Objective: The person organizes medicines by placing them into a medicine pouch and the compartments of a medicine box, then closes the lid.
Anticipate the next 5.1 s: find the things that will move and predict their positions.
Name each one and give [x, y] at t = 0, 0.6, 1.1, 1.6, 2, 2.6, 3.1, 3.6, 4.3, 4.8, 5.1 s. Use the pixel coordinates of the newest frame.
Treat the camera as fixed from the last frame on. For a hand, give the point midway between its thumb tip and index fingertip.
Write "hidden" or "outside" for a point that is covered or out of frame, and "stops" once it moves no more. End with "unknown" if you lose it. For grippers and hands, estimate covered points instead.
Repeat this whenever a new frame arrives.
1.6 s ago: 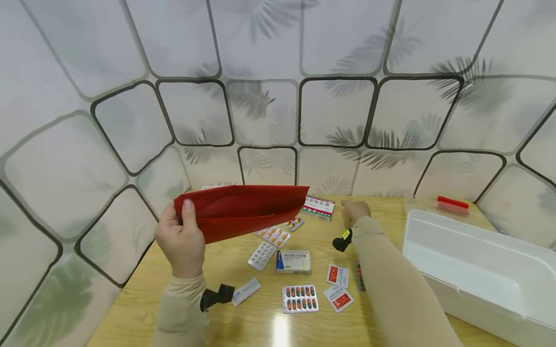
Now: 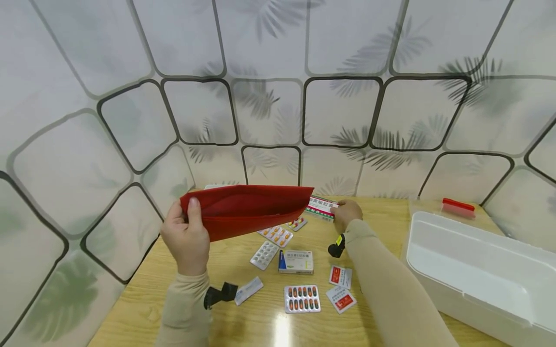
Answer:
red fabric medicine pouch: [245, 210] [246, 210] [246, 211] [250, 212] [259, 216] [267, 219] [269, 221] [259, 228] [266, 209] [270, 211] [271, 214]
white, green and magenta medicine box: [322, 207] [323, 207] [326, 196] [331, 191] [338, 183] [365, 172] [362, 187] [321, 209] [312, 220] [295, 225] [291, 229]
left hand: [197, 198] [197, 199] [198, 199] [201, 198] [212, 201] [223, 202] [225, 204] [227, 205] [227, 204] [228, 204] [233, 206]
right hand: [334, 205] [335, 202] [343, 198] [351, 199] [359, 196] [375, 193] [359, 202] [336, 216] [324, 224] [309, 228] [306, 233]

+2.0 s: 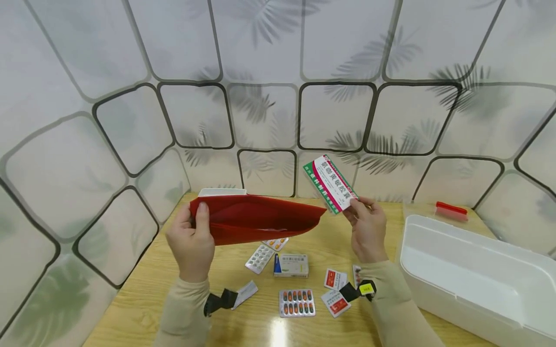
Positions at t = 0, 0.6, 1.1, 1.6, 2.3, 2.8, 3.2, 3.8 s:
red fabric medicine pouch: [254, 219] [262, 222] [264, 223] [254, 231] [260, 212] [265, 213] [266, 217] [267, 226]
white, green and magenta medicine box: [330, 184] [342, 175] [317, 186] [289, 209] [283, 222] [270, 227] [270, 230] [274, 239]
left hand: [207, 204] [218, 205] [220, 207] [222, 207] [222, 206] [223, 206] [228, 209] [236, 212]
right hand: [353, 198] [368, 195] [353, 205] [330, 218] [319, 227] [304, 231] [301, 236] [297, 243]

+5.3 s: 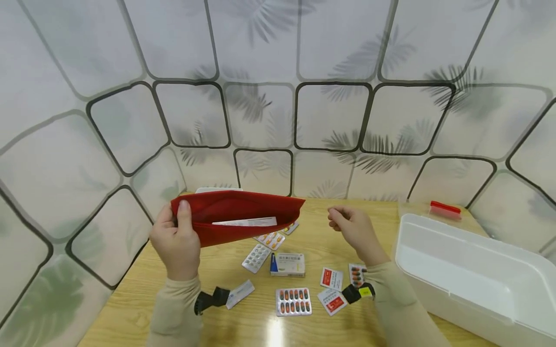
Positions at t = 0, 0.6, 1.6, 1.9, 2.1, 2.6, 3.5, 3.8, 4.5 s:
blister pack of red and yellow capsules: [290, 227] [290, 227] [290, 227] [290, 227] [290, 227] [286, 231] [292, 229] [301, 222] [314, 202]
right hand: [328, 210] [336, 215] [303, 224] [299, 225] [299, 225] [298, 226] [302, 222] [311, 217] [331, 205]

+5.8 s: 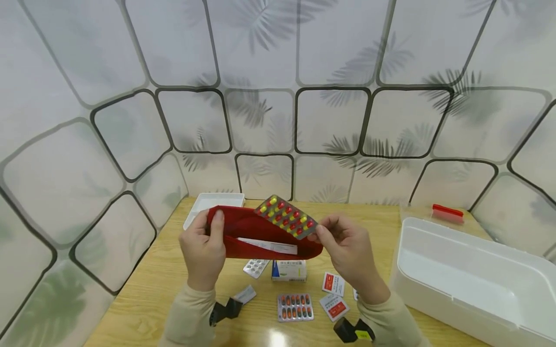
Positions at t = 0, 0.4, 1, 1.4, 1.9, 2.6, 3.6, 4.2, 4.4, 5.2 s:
red fabric medicine pouch: [254, 229] [253, 234] [265, 226] [266, 229] [266, 231] [257, 225] [248, 221] stops
white, green and magenta medicine box: [270, 246] [274, 247] [275, 247] [276, 247] [276, 247] [267, 240] [257, 233] stops
blister pack of red and yellow capsules: [286, 217] [278, 227] [270, 236] [270, 239] [270, 239] [261, 234] [249, 228] stops
left hand: [222, 212] [225, 213] [229, 214] [229, 216] [231, 215] [213, 210] [200, 206] [201, 207] stops
right hand: [318, 229] [308, 235] [298, 239] [296, 243] [296, 244] [302, 235] [340, 247] [315, 280] [310, 287] [300, 301]

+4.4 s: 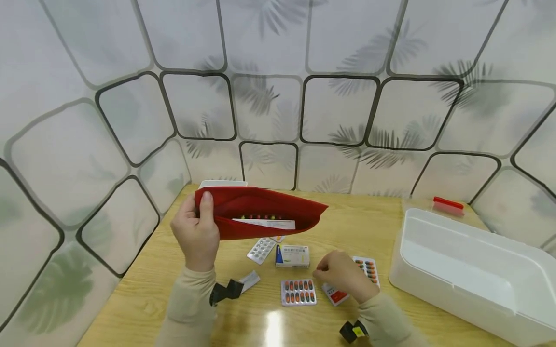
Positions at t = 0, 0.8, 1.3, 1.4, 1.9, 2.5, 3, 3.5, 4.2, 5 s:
red fabric medicine pouch: [257, 210] [259, 211] [260, 212] [260, 212] [262, 213] [262, 213] [262, 213] [262, 214] [269, 217] [276, 225]
white, green and magenta medicine box: [267, 224] [268, 225] [270, 226] [270, 226] [271, 228] [271, 227] [272, 227] [272, 228] [278, 234] [294, 248]
blister pack of red and yellow capsules: [258, 217] [260, 219] [262, 220] [262, 220] [263, 221] [263, 221] [264, 221] [264, 221] [270, 226] [278, 235]
blister pack of orange and grey capsules: [298, 292] [295, 293] [294, 293] [294, 293] [290, 296] [290, 297] [288, 296] [285, 296] [288, 289] [309, 234]
left hand: [211, 193] [213, 194] [215, 195] [215, 195] [217, 196] [218, 195] [218, 196] [219, 195] [227, 199] [252, 206]
right hand: [314, 275] [304, 288] [302, 289] [300, 289] [298, 289] [303, 290] [298, 291] [293, 285] [300, 281] [324, 239]

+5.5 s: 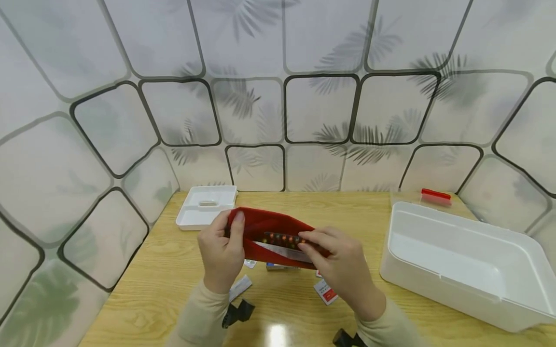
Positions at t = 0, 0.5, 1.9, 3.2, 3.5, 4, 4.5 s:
red fabric medicine pouch: [271, 229] [283, 235] [270, 227] [257, 220] stops
white, green and magenta medicine box: [284, 252] [285, 255] [281, 248] [269, 238] stops
blister pack of red and yellow capsules: hidden hidden [276, 240] [264, 231] stops
blister pack of orange and grey capsules: [283, 239] [278, 245] [256, 233] [240, 226] stops
blister pack of orange and dark capsules: [359, 270] [359, 270] [359, 270] [354, 269] [349, 254] [334, 236] [320, 235]
left hand: [245, 213] [256, 219] [231, 209] [212, 202] stops
right hand: [299, 241] [290, 248] [303, 240] [362, 284] [356, 270] [342, 245] [326, 235]

